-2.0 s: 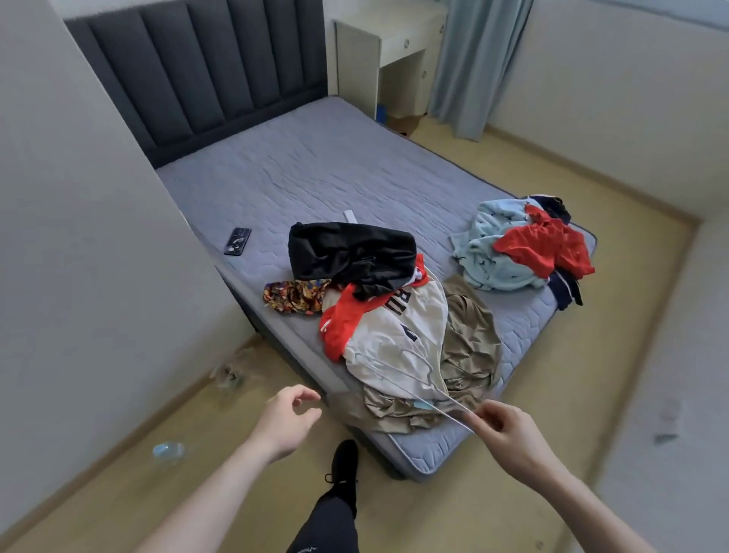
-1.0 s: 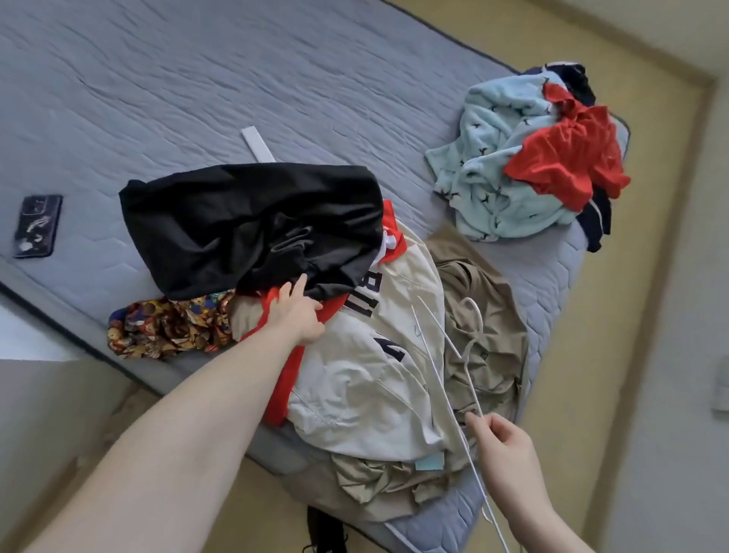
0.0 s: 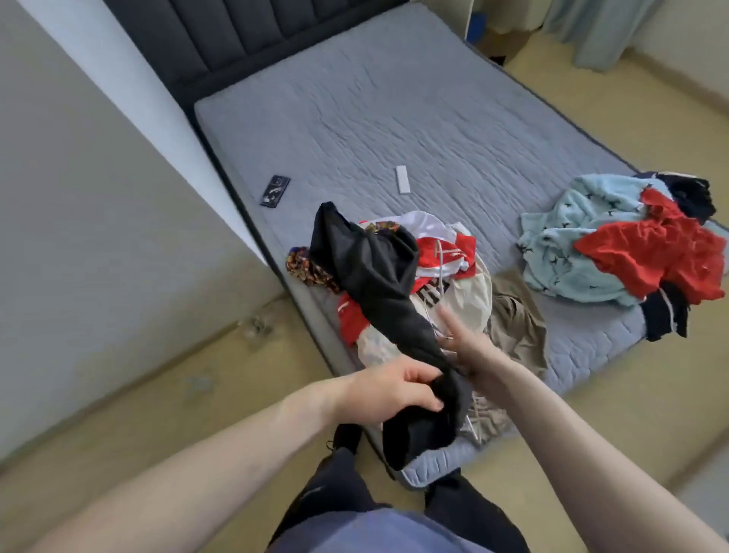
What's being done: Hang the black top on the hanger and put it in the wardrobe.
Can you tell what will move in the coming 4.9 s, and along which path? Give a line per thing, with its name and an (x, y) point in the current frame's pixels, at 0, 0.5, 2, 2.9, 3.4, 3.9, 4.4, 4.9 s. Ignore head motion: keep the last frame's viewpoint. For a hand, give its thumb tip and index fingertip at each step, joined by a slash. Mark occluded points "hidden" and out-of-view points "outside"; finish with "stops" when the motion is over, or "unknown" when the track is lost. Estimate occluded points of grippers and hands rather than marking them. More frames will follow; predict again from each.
black top with colorful patterned panel: (385, 302) (414, 435) outside outside outside outside outside outside
white wire hanger: (447, 325) (425, 427) outside outside outside outside outside outside
left hand: (437, 401)/(441, 412) (353, 417)/(371, 432) outside outside outside outside outside outside
right hand: (429, 310)/(432, 339) (461, 472)/(454, 478) outside outside outside outside outside outside

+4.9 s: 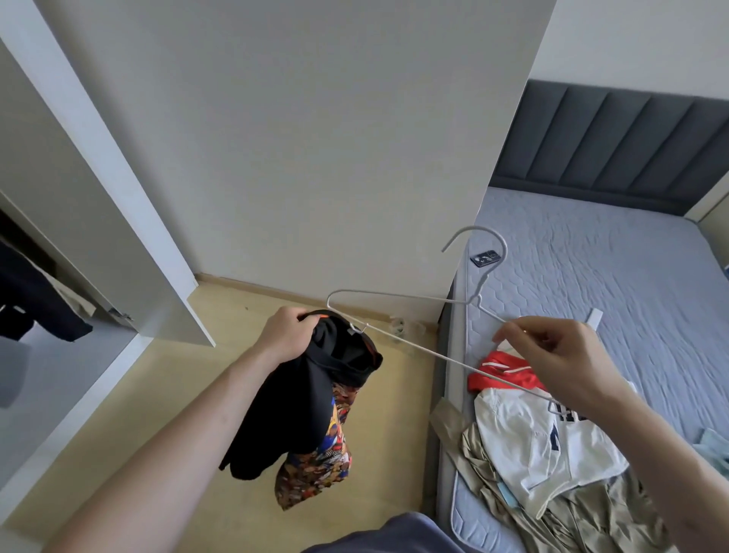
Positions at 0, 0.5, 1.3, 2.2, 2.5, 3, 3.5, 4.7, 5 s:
black top with colorful patterned panel: (302, 405) (324, 377) (354, 394) (364, 377) (380, 388) (374, 391) (363, 370) (378, 337) (385, 325)
white wire hanger: (461, 331) (451, 335) (467, 333) (478, 346) (463, 341) (454, 351) (462, 346) (476, 287) (472, 243)
left hand: (318, 314)/(314, 334) (315, 295)/(319, 311) (337, 290)/(358, 283) (339, 259)/(363, 254) (383, 264)/(408, 262) (380, 265)/(405, 263) (352, 229)/(376, 229) (399, 224)/(401, 228) (391, 191)/(398, 196)
right hand: (506, 328)/(497, 342) (491, 328)/(486, 342) (514, 325)/(507, 330) (520, 344)/(517, 369) (503, 334)/(496, 361) (496, 347)/(495, 378) (508, 342)/(526, 379) (555, 316)/(547, 310) (449, 361)/(455, 324)

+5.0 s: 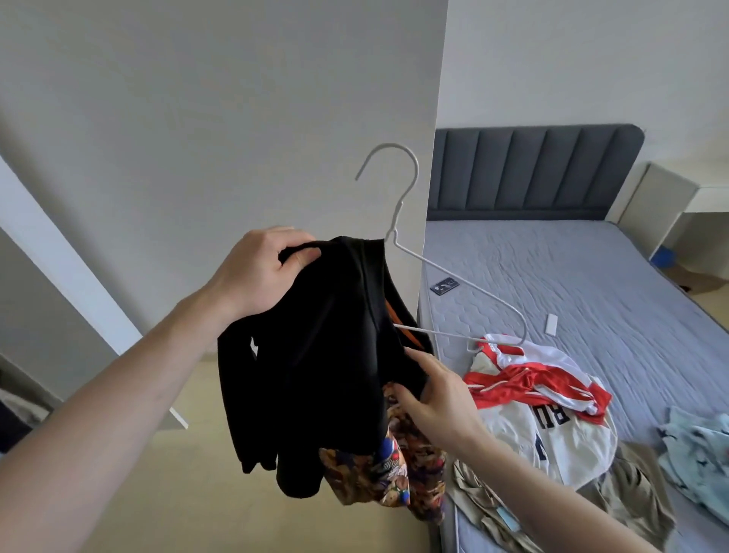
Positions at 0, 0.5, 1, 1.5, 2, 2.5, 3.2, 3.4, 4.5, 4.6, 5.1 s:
black top with colorful patterned panel: (330, 365) (334, 354) (379, 337) (336, 344) (333, 351) (342, 353) (383, 335) (385, 342) (34, 413) outside outside
white wire hanger: (390, 279) (349, 275) (367, 284) (374, 272) (354, 270) (335, 267) (344, 255) (324, 265) outside outside outside
left hand: (314, 248)/(321, 252) (273, 247)/(277, 253) (292, 281)/(287, 291) (304, 274)/(304, 284) (295, 277)/(293, 290) (283, 277)/(274, 298) (294, 265)/(294, 277) (302, 274)/(313, 278) outside outside outside
right hand: (396, 387)/(396, 353) (474, 339)/(487, 345) (466, 222)/(445, 219) (393, 324)/(387, 322) (341, 342)/(327, 335) (380, 317)/(367, 287) (424, 263)/(436, 280) (408, 266)/(422, 281) (69, 338)/(85, 355) (29, 349)/(48, 365) outside

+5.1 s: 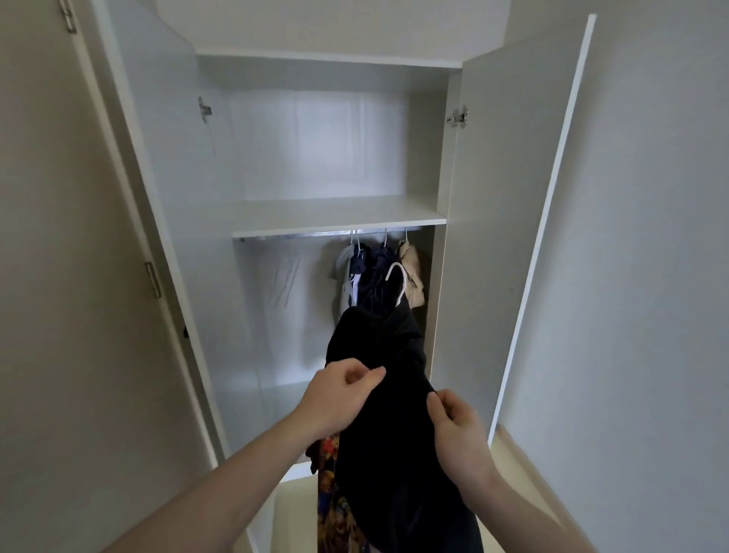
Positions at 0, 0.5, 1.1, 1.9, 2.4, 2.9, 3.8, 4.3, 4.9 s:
black top with colorful patterned panel: (385, 439) (360, 364) (326, 339) (316, 315) (326, 318) (331, 317) (334, 320) (322, 314) (322, 314)
white wire hanger: (396, 319) (355, 272) (317, 263) hidden hidden hidden hidden hidden hidden
left hand: (385, 366)/(378, 381) (377, 309)/(372, 318) (317, 291)/(319, 296) (314, 270)/(316, 272) (322, 257)/(324, 260) (330, 254)/(331, 260) (330, 267)/(327, 273) (289, 287)/(284, 283) (297, 283)/(301, 282)
right hand: (430, 395)/(421, 415) (371, 336)/(373, 339) (379, 316)/(376, 308) (339, 282)/(333, 272) (346, 283)/(342, 278) (348, 286)/(347, 279) (347, 288)/(345, 279) (338, 292)/(338, 282) (345, 300)/(344, 289)

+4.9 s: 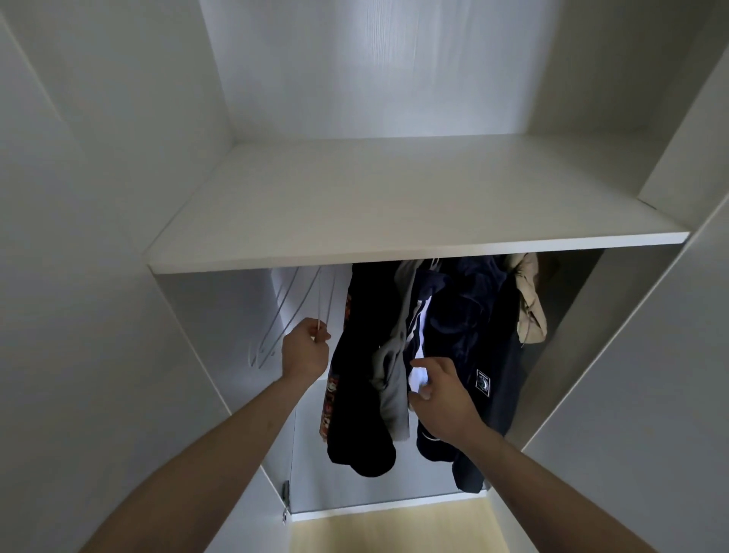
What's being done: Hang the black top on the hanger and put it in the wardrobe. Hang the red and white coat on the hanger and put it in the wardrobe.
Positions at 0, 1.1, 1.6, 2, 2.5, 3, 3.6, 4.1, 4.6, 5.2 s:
white wire hanger: (323, 302) outside hidden hidden hidden hidden hidden hidden hidden hidden
left hand: (318, 336)/(326, 334) outside unknown
right hand: (415, 395)/(413, 364) outside unknown

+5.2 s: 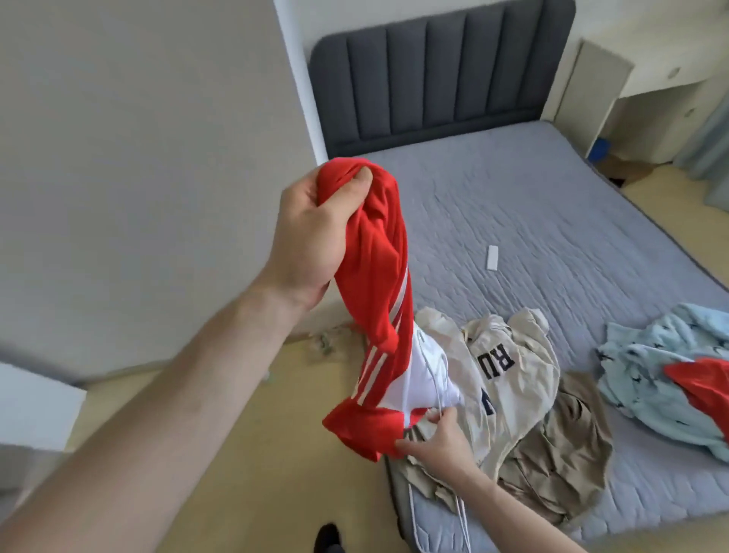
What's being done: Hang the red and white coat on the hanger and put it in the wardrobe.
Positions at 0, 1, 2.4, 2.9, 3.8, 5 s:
red and white coat: (382, 319) (199, 454) outside outside (80, 539) (177, 491)
white wire hanger: (444, 456) (133, 417) outside (20, 547) outside (56, 494)
left hand: (368, 174)/(376, 188) outside outside outside outside outside
right hand: (394, 446)/(429, 422) (159, 437)/(142, 438) (1, 550)/outside outside outside (64, 486)/(32, 507)

